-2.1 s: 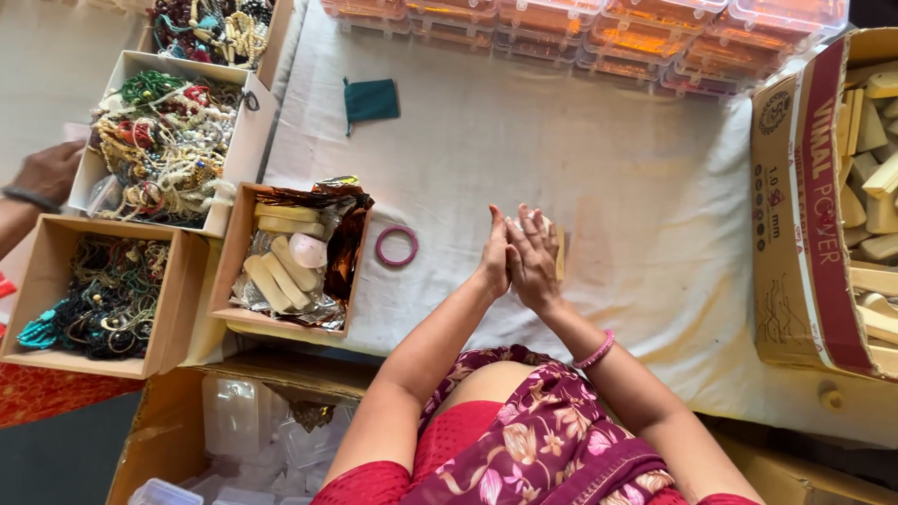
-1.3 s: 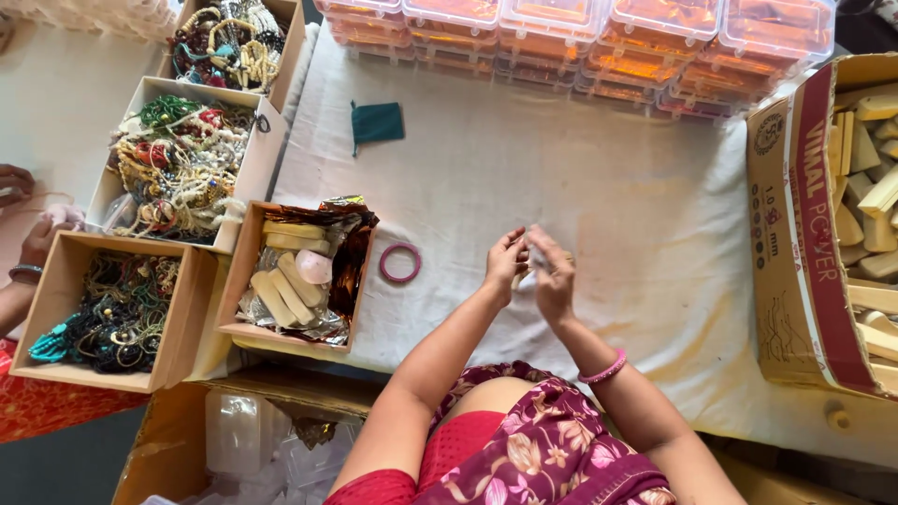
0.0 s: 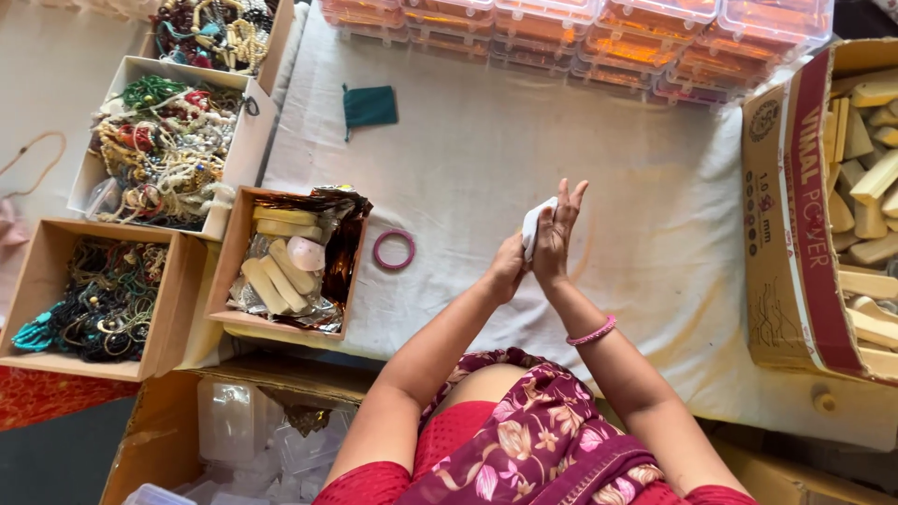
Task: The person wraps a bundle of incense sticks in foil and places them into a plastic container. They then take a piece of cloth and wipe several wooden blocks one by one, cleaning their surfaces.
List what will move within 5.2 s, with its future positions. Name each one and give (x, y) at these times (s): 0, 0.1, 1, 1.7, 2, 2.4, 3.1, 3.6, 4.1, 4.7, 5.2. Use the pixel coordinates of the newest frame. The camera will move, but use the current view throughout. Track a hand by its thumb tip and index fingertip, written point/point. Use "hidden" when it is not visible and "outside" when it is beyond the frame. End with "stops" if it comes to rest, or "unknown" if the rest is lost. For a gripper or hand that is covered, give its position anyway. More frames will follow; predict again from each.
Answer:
white wiping cloth: (535, 224) (526, 225) (509, 232) (519, 237) (522, 237) (506, 229) (514, 229) (495, 259) (496, 241) (519, 236) (512, 251)
pale wooden block: hidden hidden (510, 211) (513, 247) (511, 267) (492, 268) (489, 237) (460, 238) (482, 252) (508, 269) (506, 262)
left hand: (526, 230)/(540, 239) (520, 220)/(533, 206) (493, 206)/(527, 199) (497, 212)/(526, 219) (522, 231)/(534, 244) (478, 223)/(515, 226) (490, 222)/(489, 209) (459, 222)/(453, 211) (462, 221)/(497, 218) (508, 232)/(524, 235) (510, 236)/(522, 237)
right hand: (542, 211)/(560, 180) (536, 219)/(553, 190) (504, 241)/(519, 207) (535, 237)/(527, 238) (529, 225)/(524, 220) (498, 245)/(495, 227) (524, 214)/(517, 202) (493, 267)/(492, 244) (495, 264)/(493, 235) (518, 246)/(515, 227) (516, 230)/(513, 213)

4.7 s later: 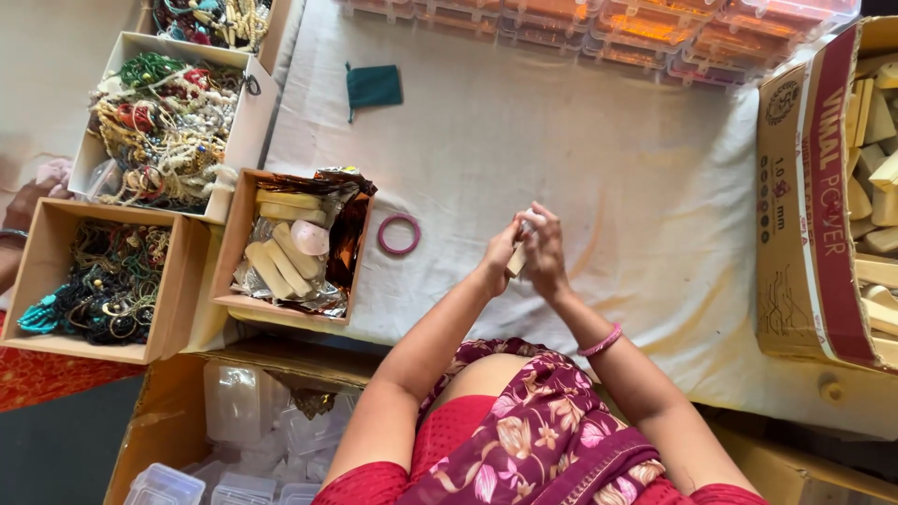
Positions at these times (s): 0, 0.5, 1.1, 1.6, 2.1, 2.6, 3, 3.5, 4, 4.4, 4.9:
white wiping cloth: (528, 224) (521, 240) (530, 217) (525, 218) (515, 203) (533, 211) (535, 215) (537, 243) (562, 211) (548, 210) (549, 211)
pale wooden block: (516, 258) (514, 252) (497, 236) (485, 225) stops
pale wooden block: (520, 238) (520, 238) (520, 238) (520, 238) (504, 219) (520, 244) (534, 236) (551, 225) (570, 251) (554, 257) (553, 263)
left hand: (517, 218)/(533, 221) (518, 223)/(531, 223) (523, 225)/(536, 220) (473, 206)/(484, 203) (492, 199)/(514, 200) (511, 204)/(538, 214) (535, 217)/(540, 219) (528, 219)/(542, 213) (547, 217)/(562, 202) (530, 209)/(549, 213) (521, 201)/(551, 205)
right hand: (527, 235)/(524, 215) (525, 219)/(523, 201) (543, 211)/(550, 187) (532, 233)/(523, 224) (505, 234)/(516, 206) (532, 216)/(535, 199) (530, 219)/(531, 202) (539, 255)/(552, 223) (549, 233)/(575, 197) (545, 228)/(559, 196) (542, 231)/(560, 197)

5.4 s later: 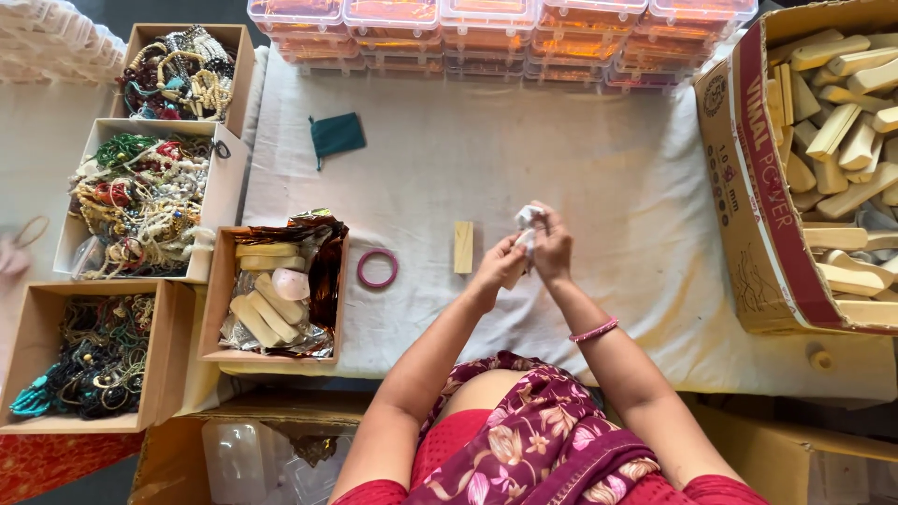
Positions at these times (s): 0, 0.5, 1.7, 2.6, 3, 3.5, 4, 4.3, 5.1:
white wiping cloth: (528, 226) (519, 230) (497, 253) (529, 235) (523, 243) (503, 253) (525, 218) (507, 235) (508, 227)
pale wooden block: (463, 247) (463, 247) (463, 247) (463, 247) (463, 247) (463, 247) (463, 247) (463, 247) (483, 244)
pale wooden block: (522, 250) (504, 236) (487, 230) (509, 250) (508, 229) (506, 235) (516, 250) (510, 257) (489, 280)
left hand: (523, 243)/(531, 236) (505, 246)/(506, 222) (460, 216)/(495, 224) (500, 233)/(507, 224) (507, 227)/(503, 221) (481, 221)/(508, 221) (490, 222)/(521, 220) (473, 226)/(506, 222) (491, 228)/(504, 241)
right hand: (530, 215)/(532, 200) (518, 231)/(518, 218) (492, 277)/(488, 262) (522, 236)/(521, 230) (516, 252)/(513, 244) (503, 259)/(507, 247) (521, 238)/(529, 216) (502, 261)/(501, 238) (502, 249)/(501, 225)

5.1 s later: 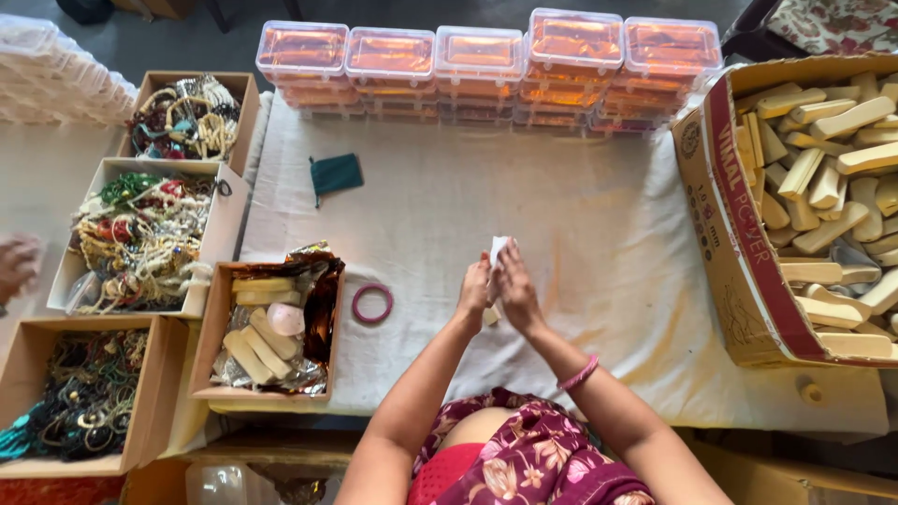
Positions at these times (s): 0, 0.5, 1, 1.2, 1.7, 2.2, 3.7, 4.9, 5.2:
white wiping cloth: (500, 251) (517, 260) (478, 268) (493, 253) (485, 281) (519, 292) (513, 246) (508, 250) (513, 255)
pale wooden block: (476, 268) (489, 266) (482, 248) (490, 278) (476, 265) hidden (492, 276) (497, 262) (502, 268)
left hand: (484, 253)/(496, 266) (497, 264)/(484, 245) (469, 244)/(487, 236) (475, 250)/(498, 243) (466, 256)/(464, 237) (479, 284)/(456, 254) (495, 256)/(504, 247) (504, 270)/(497, 246) (510, 276)/(505, 251)
right hand: (494, 273)/(493, 249) (521, 250)/(516, 255) (488, 284)/(482, 267) (500, 268)/(493, 254) (484, 295)/(489, 279) (519, 285)/(518, 280) (517, 243)/(514, 235) (517, 258)/(512, 249) (520, 258)/(515, 250)

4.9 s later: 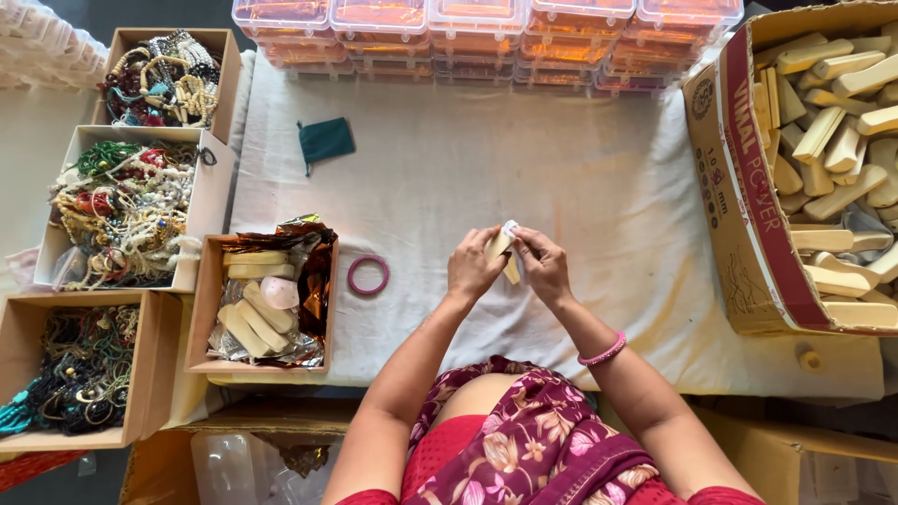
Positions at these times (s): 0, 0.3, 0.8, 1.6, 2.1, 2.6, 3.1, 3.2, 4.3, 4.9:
white wiping cloth: (511, 230) (516, 235) (500, 232) (512, 246) (517, 226) (501, 265) (507, 215) (501, 215) (519, 233) (481, 244)
pale wooden block: (500, 243) (505, 249) (500, 248) (494, 247) (484, 259) (486, 246) (495, 260) (494, 260) (480, 250) (492, 227)
left hand: (507, 251)/(499, 227) (513, 258)/(507, 232) (474, 225)/(509, 234) (492, 231)/(491, 217) (474, 245)/(486, 238) (476, 245)/(465, 235) (490, 237)/(505, 224) (479, 231)/(499, 219) (475, 242)/(483, 241) (453, 226)/(497, 229)
right hand: (520, 239)/(515, 229) (523, 239)/(518, 230) (495, 262)/(496, 234) (528, 233)/(517, 224) (521, 240)/(519, 220) (495, 269)/(494, 263) (494, 247)/(508, 206) (484, 260)/(494, 220) (511, 239)/(517, 224) (465, 296)/(469, 248)

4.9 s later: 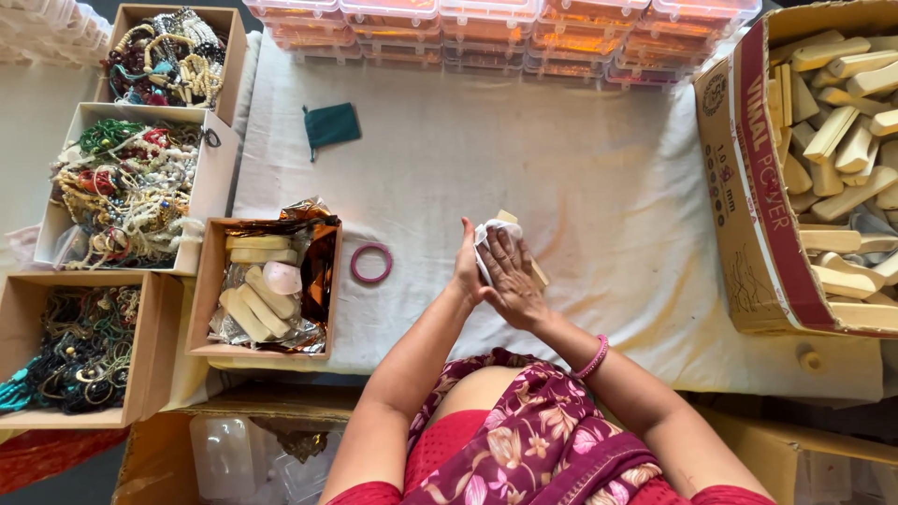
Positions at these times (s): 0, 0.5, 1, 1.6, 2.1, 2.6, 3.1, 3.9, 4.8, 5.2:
white wiping cloth: (494, 238) (516, 234) (537, 259) (490, 236) (541, 236) (513, 225) (498, 236) (540, 243) (523, 244) (514, 256)
pale wooden block: (505, 222) (510, 237) (515, 251) (486, 224) (488, 222) (490, 219) (499, 217) (516, 249) (498, 263) (488, 245)
pale wooden block: (536, 272) (536, 272) (536, 272) (536, 272) (536, 272) (536, 272) (536, 272) (536, 272) (504, 237) (497, 228)
left hand: (466, 220)/(509, 224) (493, 235)/(521, 238) (508, 247)/(494, 229) (462, 224)/(485, 209) (497, 260)/(487, 220) (501, 227)/(482, 208) (480, 217)/(492, 208) (519, 243)/(512, 230) (495, 238)/(501, 232) (479, 235)/(493, 227)
right hand: (477, 291)/(481, 242) (503, 268)/(507, 243) (523, 261)/(527, 245) (479, 289)/(482, 244) (533, 246)/(539, 227) (522, 249)/(510, 230) (484, 287)/(484, 247) (557, 227)/(554, 216) (520, 244)/(528, 241) (514, 271)/(506, 262)

